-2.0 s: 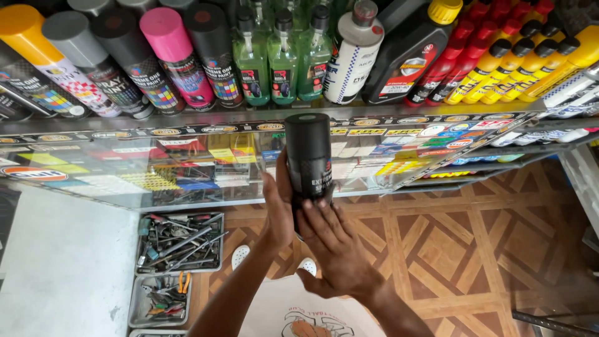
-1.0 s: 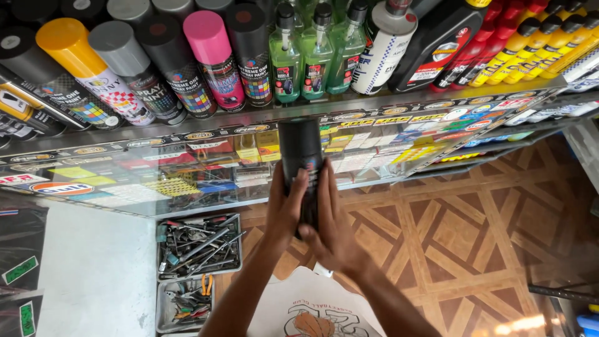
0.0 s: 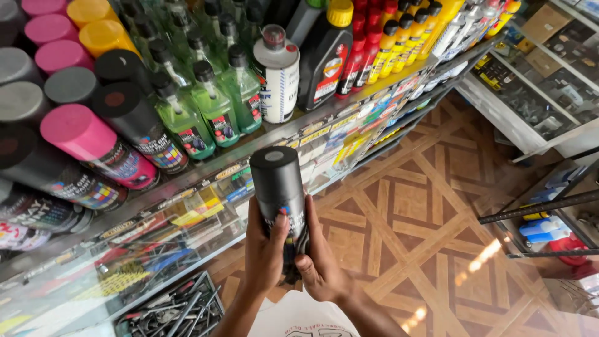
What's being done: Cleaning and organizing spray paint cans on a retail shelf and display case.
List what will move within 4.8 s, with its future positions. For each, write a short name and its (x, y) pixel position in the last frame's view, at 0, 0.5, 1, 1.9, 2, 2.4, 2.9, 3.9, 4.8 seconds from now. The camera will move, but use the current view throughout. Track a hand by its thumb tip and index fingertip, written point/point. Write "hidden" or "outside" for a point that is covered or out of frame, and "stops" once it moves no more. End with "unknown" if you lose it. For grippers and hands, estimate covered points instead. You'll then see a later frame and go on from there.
black spray paint can: (282, 206) (242, 196) (228, 190) (347, 219) (352, 214) (348, 210) (290, 211) (162, 258) (180, 256)
dark wiping cloth: (299, 253) (268, 225) (258, 222) (363, 205) (366, 197) (364, 202) (314, 234) (184, 317) (190, 257)
left hand: (284, 218)/(281, 194) (235, 209)/(228, 177) (221, 205)/(216, 175) (353, 232)/(333, 206) (351, 221)/(338, 200) (354, 214)/(337, 193) (301, 224)/(277, 200) (173, 268)/(157, 243) (199, 271)/(190, 235)
right hand: (301, 257)/(311, 201) (251, 257)/(274, 198) (249, 239)/(255, 171) (383, 193)/(337, 164) (378, 213)/(348, 164) (376, 193)/(349, 163) (320, 222)/(300, 184) (189, 318)/(199, 242) (182, 275)/(193, 210)

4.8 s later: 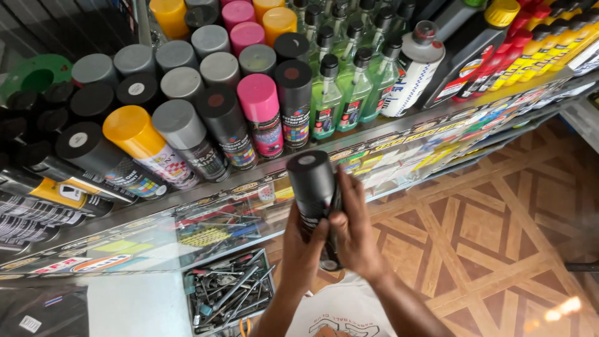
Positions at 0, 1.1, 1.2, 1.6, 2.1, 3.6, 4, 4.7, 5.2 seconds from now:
black spray paint can: (317, 206) (366, 170) (354, 163) (368, 168) (333, 177) (383, 209) (360, 209) (302, 171) (331, 166)
dark wiping cloth: (335, 206) (384, 164) (379, 192) (385, 166) (393, 228) (419, 176) (385, 170) (367, 215) (382, 205)
left hand: (328, 223)/(317, 193) (368, 178)/(354, 158) (355, 172)/(341, 154) (376, 180)/(360, 161) (375, 174)/(345, 159) (395, 236)/(377, 203) (377, 230)/(359, 204) (335, 181)/(304, 167) (345, 171)/(325, 155)
right hand: (333, 218)/(338, 168) (386, 194)/(382, 148) (379, 214)/(373, 171) (383, 187)/(378, 145) (375, 233)/(387, 210) (395, 203)/(383, 165) (378, 190)/(358, 164) (365, 231)/(356, 218) (377, 217)/(367, 170)

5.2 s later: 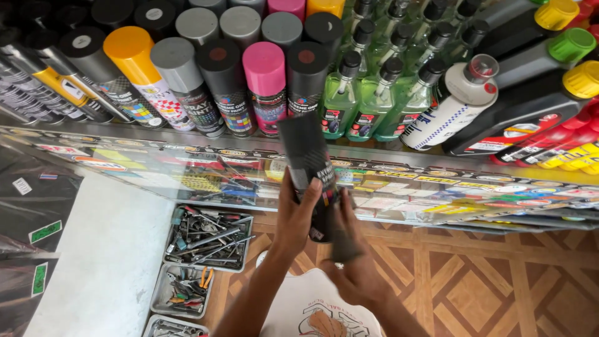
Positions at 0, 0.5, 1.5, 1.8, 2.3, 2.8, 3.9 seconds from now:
black spray paint can: (312, 174) (313, 180) (313, 181) (298, 180) (276, 182) (270, 192) (383, 260)
dark wiping cloth: (343, 236) (330, 231) (329, 231) (302, 208) (279, 198) (280, 192) (373, 215)
left hand: (321, 185)/(314, 160) (319, 194)/(312, 175) (316, 198)/(308, 174) (284, 192)/(297, 174) (263, 193)/(278, 174) (266, 206)/(273, 178) (369, 293)/(385, 249)
right hand: (332, 245)/(346, 194) (328, 249)/(327, 201) (332, 247)/(324, 200) (298, 231)/(294, 192) (269, 216)/(275, 176) (270, 216)/(272, 173) (431, 251)/(358, 188)

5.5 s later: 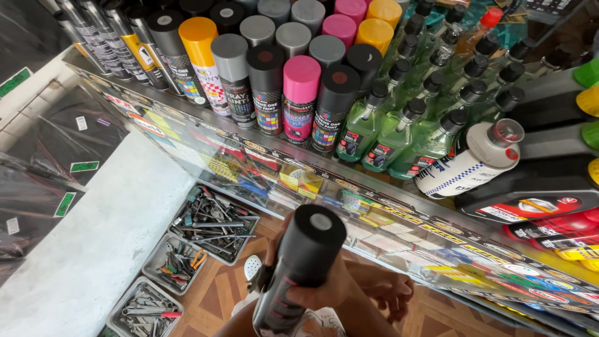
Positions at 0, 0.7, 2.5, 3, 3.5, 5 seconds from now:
black spray paint can: (298, 267) (351, 185) outside outside outside outside
dark wiping cloth: (262, 278) (318, 185) hidden hidden hidden hidden
left hand: (333, 229)/(338, 202) (309, 237)/(311, 172) outside outside outside outside
right hand: (293, 293)/(283, 224) (329, 207)/(344, 158) unknown

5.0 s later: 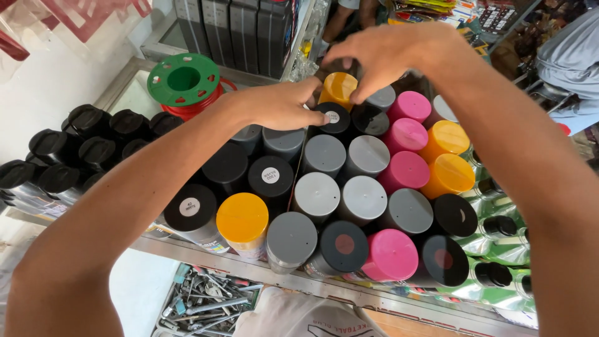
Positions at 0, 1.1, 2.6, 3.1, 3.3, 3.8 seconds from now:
black spray paint can: (329, 122) (332, 135) hidden hidden hidden hidden
white spray paint can with yellow cap: (338, 91) (363, 33) outside outside outside outside
left hand: (324, 121)/(312, 98) (378, 63)/(372, 20) outside outside outside outside

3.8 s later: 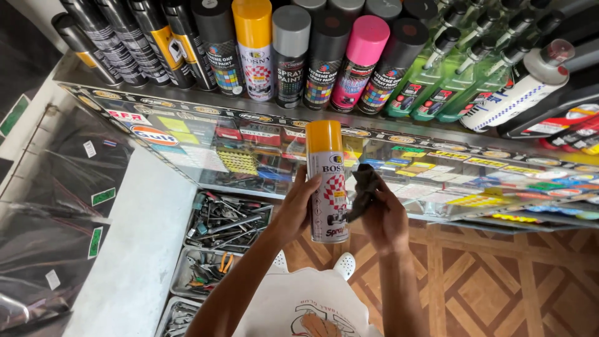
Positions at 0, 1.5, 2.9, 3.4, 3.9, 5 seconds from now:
dark wiping cloth: (363, 191) (406, 153) (399, 155) (399, 159) (401, 162) (394, 152)
white spray paint can with yellow cap: (327, 182) (385, 163) (389, 163) (384, 165) (384, 166) (389, 170)
left hand: (319, 174)/(323, 162) (374, 157)/(377, 151) (378, 161)/(380, 156) (377, 162)/(379, 158) (375, 162)/(380, 158) (383, 166)/(378, 160)
right hand: (378, 191)/(371, 170) (400, 198)/(398, 136) (404, 188)/(399, 134) (398, 199)/(393, 142) (406, 204)/(395, 146) (399, 198)/(392, 144)

